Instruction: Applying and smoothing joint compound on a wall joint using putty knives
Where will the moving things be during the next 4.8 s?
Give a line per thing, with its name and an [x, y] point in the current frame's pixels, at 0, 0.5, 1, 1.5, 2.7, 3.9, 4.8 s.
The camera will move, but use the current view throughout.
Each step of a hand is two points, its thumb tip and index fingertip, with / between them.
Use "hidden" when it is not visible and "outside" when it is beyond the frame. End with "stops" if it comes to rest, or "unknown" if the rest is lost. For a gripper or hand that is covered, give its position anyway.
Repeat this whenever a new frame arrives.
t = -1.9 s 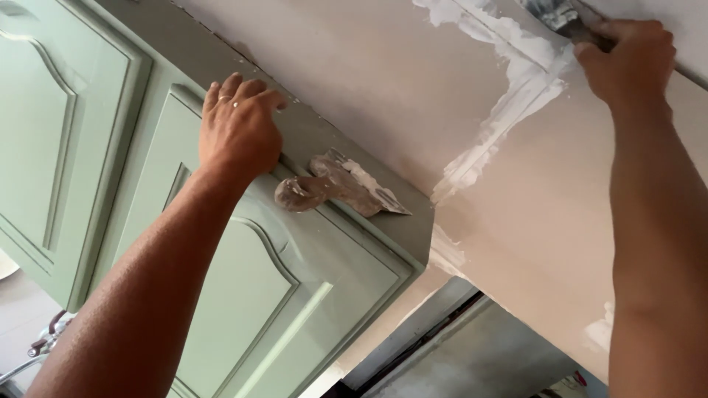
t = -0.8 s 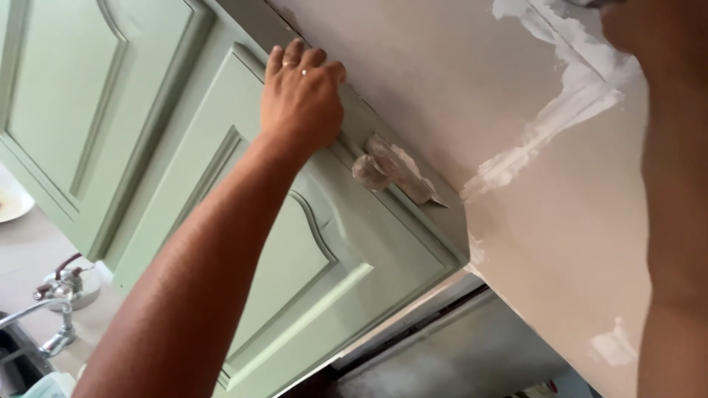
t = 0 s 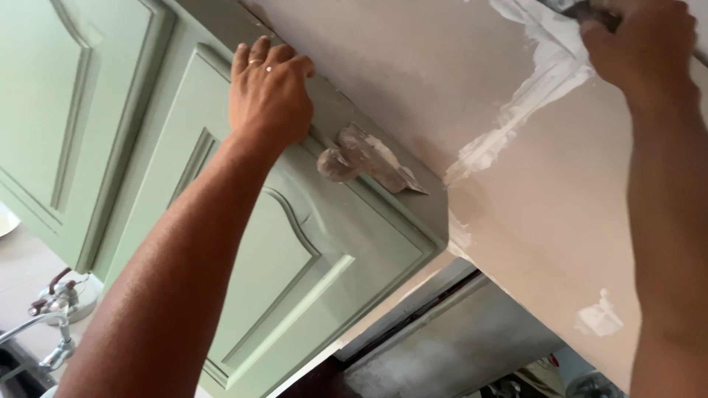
narrow dark-handled putty knife: [586, 11] [513, 13] [506, 66] hidden [527, 41] [468, 174] [501, 166]
left hand: [287, 88]/[315, 73] [287, 81]/[311, 72] [287, 89]/[316, 76] [290, 86]/[315, 74] [292, 85]/[317, 72] [235, 76]/[251, 63] [379, 173]/[359, 125]
right hand: [591, 29]/[589, 9] [515, 3]/[516, 2] [507, 91]/[507, 63] [560, 35]/[557, 14] [530, 54]/[526, 33] [487, 185]/[473, 170] [524, 173]/[509, 164]

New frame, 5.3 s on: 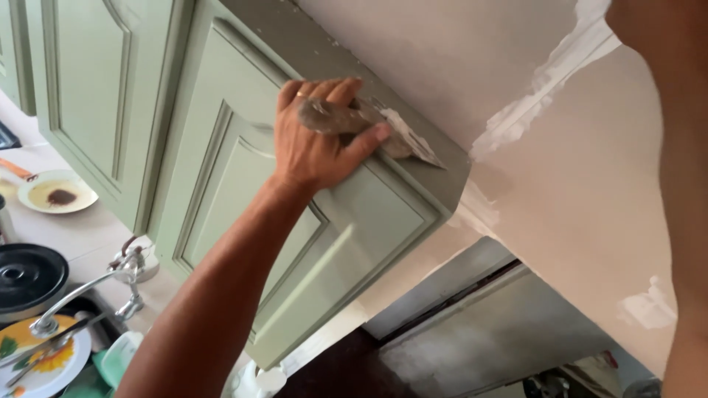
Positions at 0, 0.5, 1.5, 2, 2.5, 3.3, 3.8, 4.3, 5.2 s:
left hand: [386, 129]/[362, 88] [385, 127]/[358, 85] [386, 133]/[358, 75] [383, 130]/[356, 70] [385, 128]/[353, 61] [392, 139]/[358, 64] [389, 137]/[356, 64] [391, 137]/[352, 59] [385, 142]/[350, 67]

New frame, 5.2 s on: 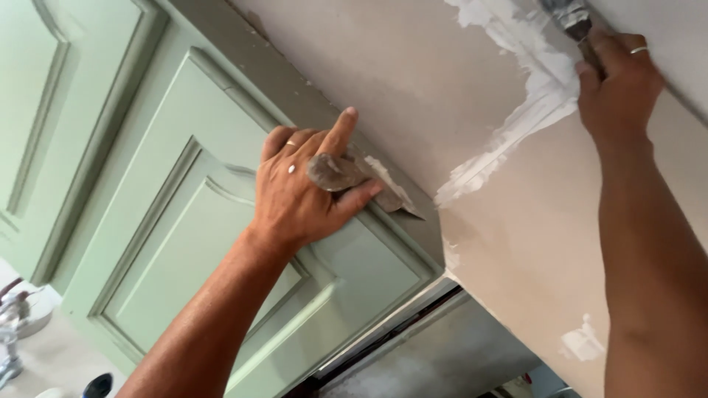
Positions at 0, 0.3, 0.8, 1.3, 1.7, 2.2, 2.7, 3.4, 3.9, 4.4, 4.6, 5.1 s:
wide wooden-handled putty knife: [363, 179] [363, 179] [363, 179] [404, 201] [365, 178] [208, 352] outside outside outside outside outside outside
narrow dark-handled putty knife: [580, 35] [529, 117] [462, 222] [484, 256] [493, 255] [476, 218] [455, 216] [443, 204] [507, 239] outside outside outside
left hand: [380, 184]/[350, 112] [377, 182]/[351, 114] [388, 173]/[366, 148] [419, 212]/[398, 180] [382, 170]/[360, 161] outside/[103, 393] unknown
right hand: [584, 62]/[595, 27] [542, 136]/[532, 122] [466, 246]/[462, 222] [479, 282]/[482, 256] [500, 281]/[485, 255] [487, 217]/[466, 211] [470, 222]/[454, 214] [459, 211]/[441, 201] [500, 272]/[499, 271] outside outside outside

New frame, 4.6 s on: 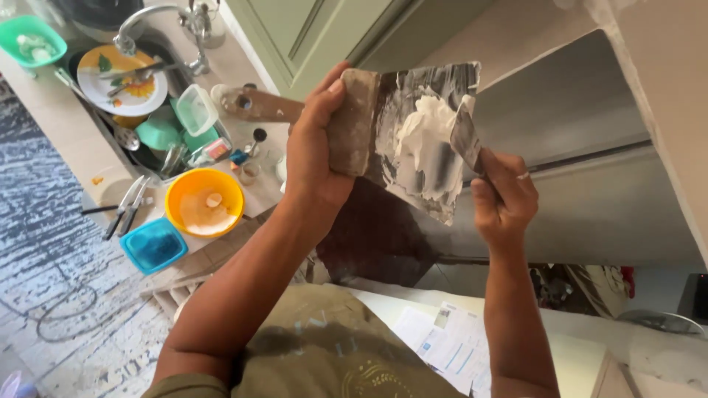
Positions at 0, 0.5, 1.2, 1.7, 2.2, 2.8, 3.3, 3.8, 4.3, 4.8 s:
wide wooden-handled putty knife: [371, 125] [360, 125] [362, 114] [388, 110] [401, 114] [414, 117] [400, 117] [402, 123] [410, 131] [387, 127]
narrow dark-handled putty knife: [476, 157] [511, 184] [503, 206] [471, 216] [482, 203] [515, 199] [536, 214] [575, 187] [575, 172] [504, 185]
left hand: [339, 89]/[343, 64] [334, 90]/[337, 65] [350, 97]/[341, 49] [376, 92]/[371, 44] [390, 95]/[388, 50] [403, 91]/[401, 51] [388, 88]/[385, 52] [390, 93]/[389, 55] [397, 92]/[401, 57] [374, 100]/[368, 67]
right hand: [477, 182]/[483, 153] [512, 198]/[509, 182] [516, 228]/[500, 196] [484, 239]/[469, 207] [495, 229]/[483, 192] [509, 244]/[509, 202] [547, 252]/[561, 206] [587, 219]/[594, 197] [581, 205]/[589, 179] [514, 223]/[513, 190]

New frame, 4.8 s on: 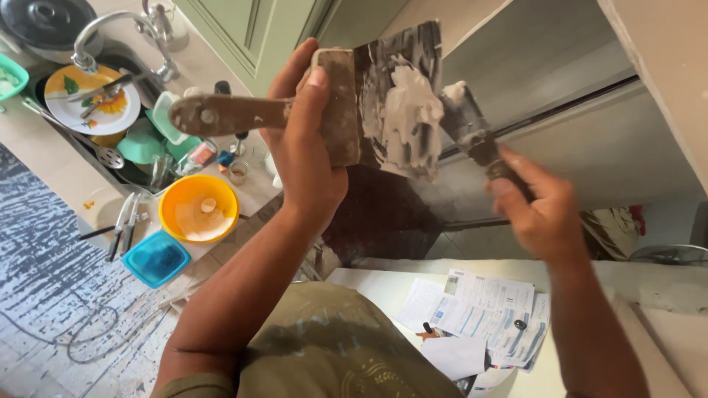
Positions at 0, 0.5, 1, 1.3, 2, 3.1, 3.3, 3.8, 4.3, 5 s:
wide wooden-handled putty knife: [345, 107] [375, 134] [393, 163] [405, 165] [437, 26] [432, 22] [429, 28] [425, 31] [427, 33] [432, 35]
narrow dark-handled putty knife: [482, 147] [465, 167] [610, 122] outside hidden hidden hidden hidden hidden hidden
left hand: [321, 81]/[314, 46] [369, 119]/[352, 80] [378, 122]/[374, 101] [404, 134]/[401, 106] outside [428, 1]/outside [427, 1]/outside outside [426, 9]/outside [429, 18]/outside
right hand: [497, 185]/[493, 151] [483, 198]/[464, 169] [621, 159]/[611, 121] outside unknown

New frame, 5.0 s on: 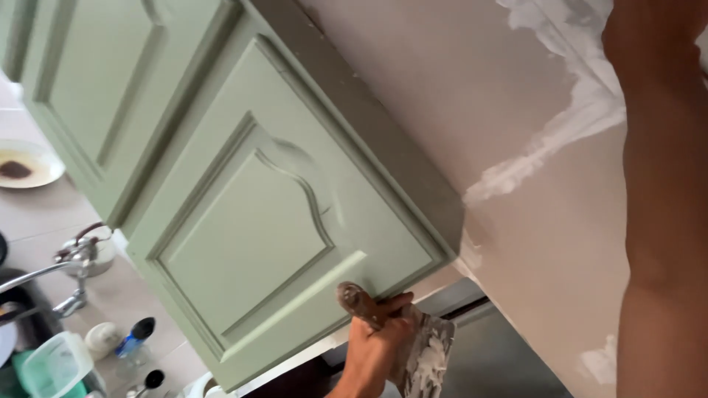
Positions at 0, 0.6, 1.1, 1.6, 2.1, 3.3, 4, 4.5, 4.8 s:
wide wooden-handled putty knife: [404, 337] [409, 349] [400, 343] [402, 352] [405, 345] [408, 349] [404, 350] [401, 347] [406, 354]
narrow dark-handled putty knife: [692, 65] outside [644, 50] [686, 90] [633, 43] [635, 20] [668, 46] [650, 63] outside
right hand: [633, 27]/[636, 12] outside [651, 92]/[655, 66] [695, 130]/[698, 99] [675, 76]/[670, 59] [660, 68]/[649, 36] [690, 89]/[679, 66] [680, 98]/[677, 97] outside

